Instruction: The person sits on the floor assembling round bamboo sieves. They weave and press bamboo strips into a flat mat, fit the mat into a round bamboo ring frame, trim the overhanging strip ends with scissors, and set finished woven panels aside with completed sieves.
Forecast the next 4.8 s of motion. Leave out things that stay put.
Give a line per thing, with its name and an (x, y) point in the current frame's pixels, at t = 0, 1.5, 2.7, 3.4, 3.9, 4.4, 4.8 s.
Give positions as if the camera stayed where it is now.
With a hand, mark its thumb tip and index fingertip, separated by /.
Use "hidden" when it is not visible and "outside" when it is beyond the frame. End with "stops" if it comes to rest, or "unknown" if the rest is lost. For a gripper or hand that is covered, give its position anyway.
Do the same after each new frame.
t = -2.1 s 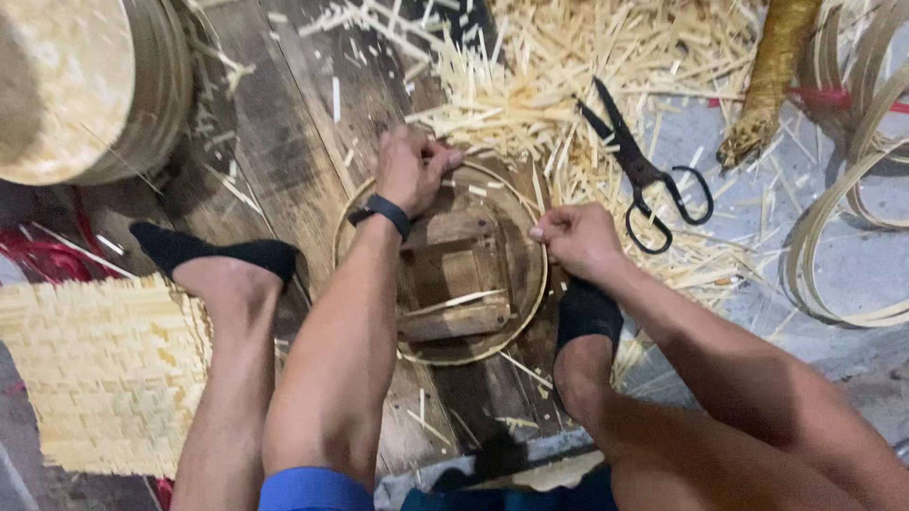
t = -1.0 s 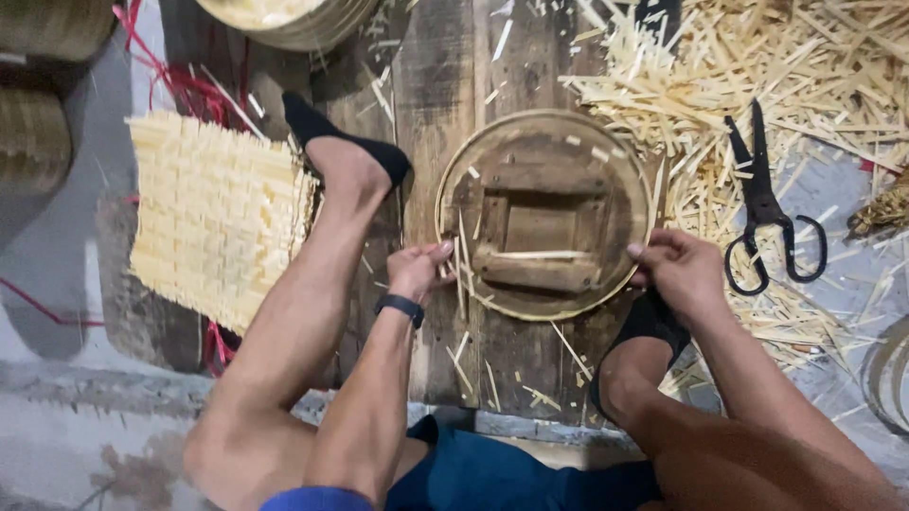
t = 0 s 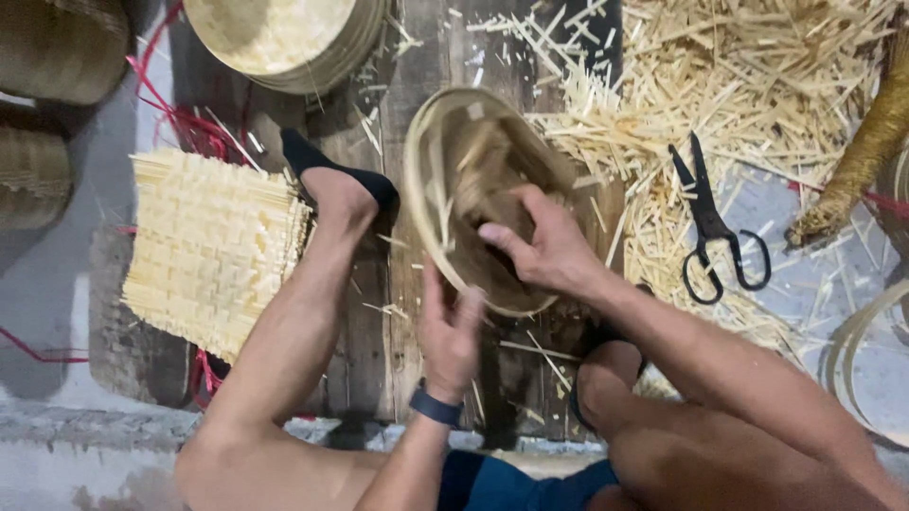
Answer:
round bamboo sieve: (476, 202) (506, 180) (226, 69) stops
woven bamboo mat: (213, 248) (213, 248) (213, 248) (213, 248) (213, 248) (23, 225) (542, 220)
left hand: (474, 291)/(432, 250) (552, 307)/(566, 265) unknown
right hand: (484, 248)/(496, 212) (611, 292)/(597, 289) (596, 287)/(593, 288) (598, 276)/(600, 279) (590, 291)/(591, 291) (632, 274)/(625, 274) (660, 252)/(665, 246)

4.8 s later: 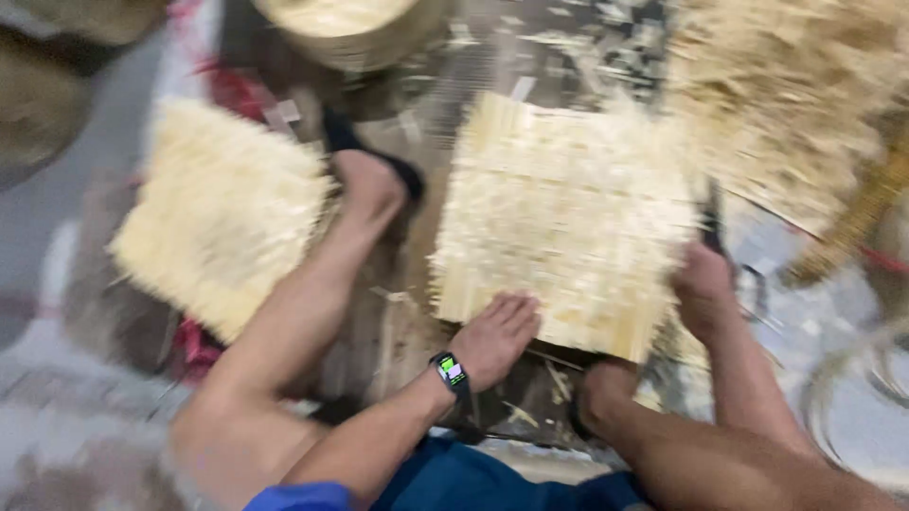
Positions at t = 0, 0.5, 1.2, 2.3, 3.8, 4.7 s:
woven bamboo mat: (565, 227) (561, 208) (625, 232) (540, 205) stops
bamboo ring frame: (864, 412) (864, 412) (864, 412) outside (542, 212) (544, 219)
left hand: (522, 345)/(544, 319) (459, 216)/(445, 213) (584, 313)/(593, 303) (412, 114)/(402, 101) (419, 186)/(424, 186) (448, 219)/(447, 202)
right hand: (672, 275)/(677, 270) (637, 245)/(674, 226) (546, 269)/(555, 217) outside (654, 216)/(661, 194) (643, 210)/(657, 203)

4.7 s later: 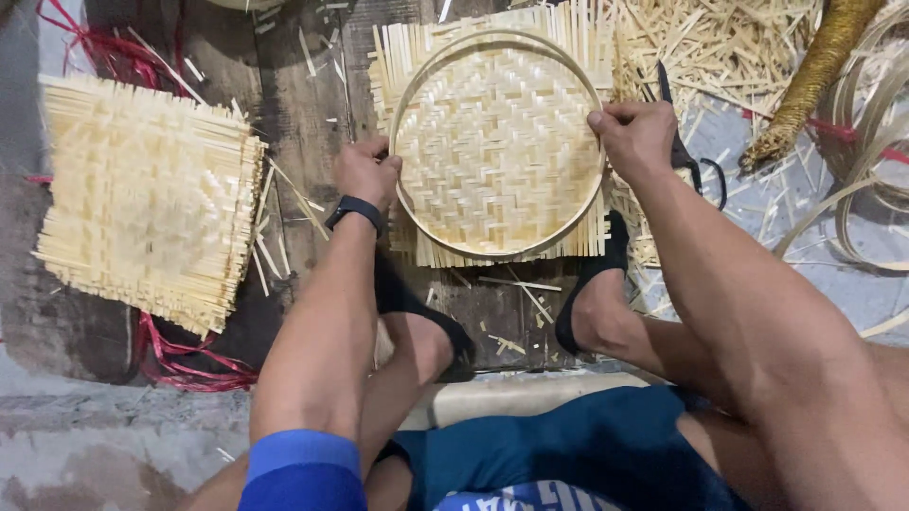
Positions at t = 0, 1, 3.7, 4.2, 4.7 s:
woven bamboo mat: (494, 139) (535, 102) (501, 16) (584, 2) outside
bamboo ring frame: (497, 145) (558, 72) hidden (648, 17) (659, 28)
left hand: (396, 160)/(392, 141) outside unknown
right hand: (596, 115)/(609, 106) (484, 240)/(476, 196) (669, 30)/(636, 44) (588, 94)/(630, 46) (564, 112)/(565, 46)

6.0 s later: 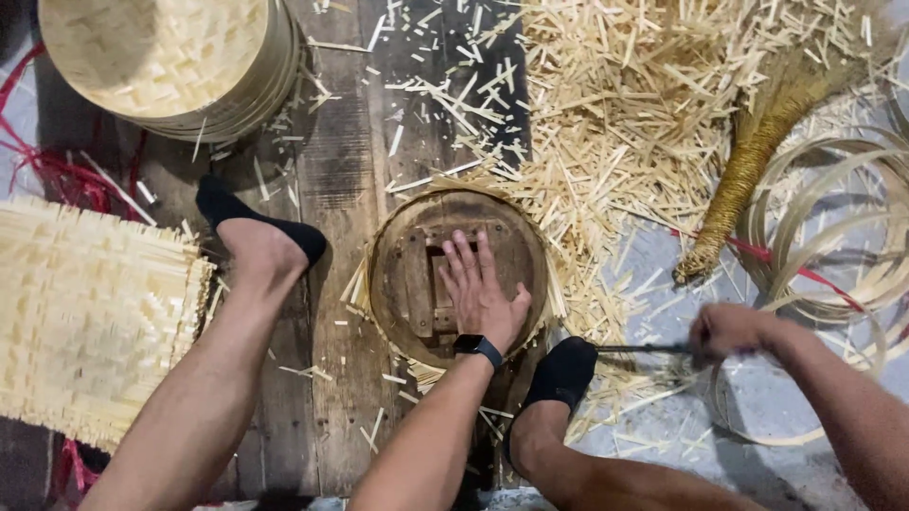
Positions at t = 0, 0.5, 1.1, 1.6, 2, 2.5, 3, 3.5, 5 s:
woven bamboo mat: (454, 281) (461, 268) (462, 283) (472, 286) (465, 294) (460, 285) stops
black scissors: (675, 349) (635, 264) (579, 251) (556, 219) (562, 225) (568, 242) (553, 219) (545, 215) (560, 224)
left hand: (520, 286)/(476, 231) (512, 310)/(500, 236) (512, 316)/(496, 242) (505, 335)/(508, 260) (474, 346)/(512, 284) (536, 307)/(472, 261) (529, 314)/(475, 260) (508, 344)/(481, 276) (505, 329)/(486, 247)
right hand: (698, 362)/(703, 356) (634, 296)/(658, 295) (587, 270)/(612, 263) (571, 259)/(601, 236) (567, 256)/(599, 245) (570, 274)/(608, 264) (566, 252)/(591, 241) (551, 247)/(584, 243) (583, 234)/(591, 233)

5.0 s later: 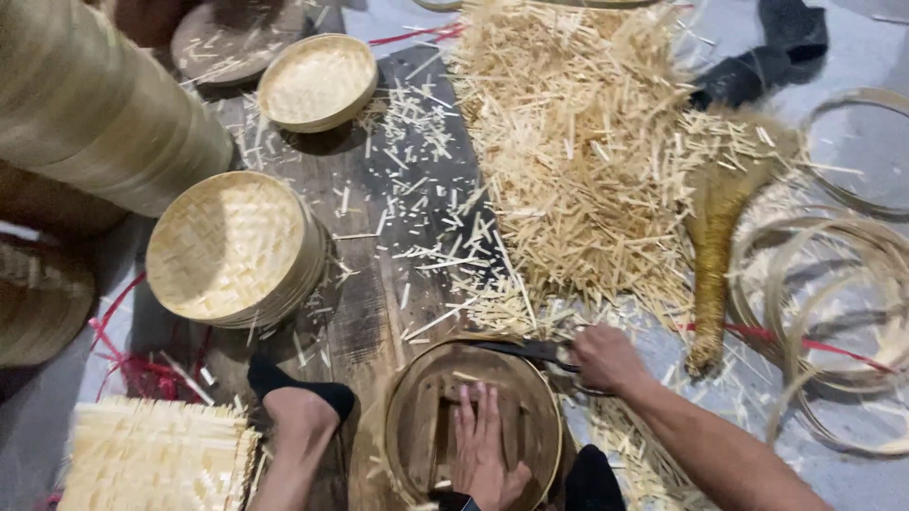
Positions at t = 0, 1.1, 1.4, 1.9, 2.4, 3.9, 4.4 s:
round wooden mold: (473, 426) (456, 416) (456, 420) (453, 422) (459, 425) (471, 435) (487, 431)
woven bamboo mat: (473, 426) (472, 423) (473, 425) (470, 426) (476, 429) (478, 446) (481, 435)
bamboo ring frame: (473, 426) (472, 423) (473, 425) (470, 426) (476, 429) (478, 446) (481, 435)
black scissors: (543, 352) (548, 361) (547, 357) (553, 356) (564, 357) (624, 316) (632, 284)
left hand: (523, 465)/(487, 384) (536, 439)/(474, 396) (533, 442)/(481, 398) (523, 471)/(486, 403) (491, 478)/(498, 421) (478, 500)/(503, 474) (517, 480)/(505, 447)
right hand: (580, 354)/(587, 351) (592, 379)/(605, 357) (588, 380)/(608, 367) (595, 361)/(609, 357) (600, 370)/(610, 353) (647, 348)/(677, 350) (634, 308)/(659, 311)

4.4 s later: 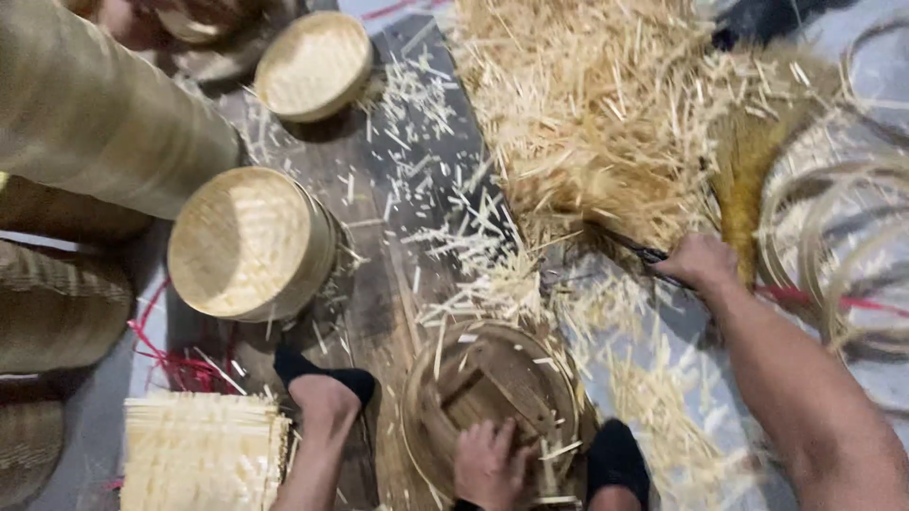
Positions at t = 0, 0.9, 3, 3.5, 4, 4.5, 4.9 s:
round wooden mold: (491, 412) (485, 407) (485, 407) (483, 373) (613, 378) (539, 383) hidden
woven bamboo mat: (491, 412) (517, 403) (505, 364) (473, 369) (426, 340) (441, 355) (467, 362)
bamboo ring frame: (491, 412) (511, 405) (505, 364) (477, 368) (426, 340) (441, 355) (467, 362)
black scissors: (646, 253) (622, 379) stops
left hand: (529, 454)/(516, 422) (533, 331)/(512, 332) unknown
right hand: (650, 278)/(676, 280) (576, 371)/(586, 375) (583, 376)/(590, 380) (481, 391)/(491, 342) (612, 348)/(584, 346) (573, 371)/(548, 383) (585, 402)/(572, 419)

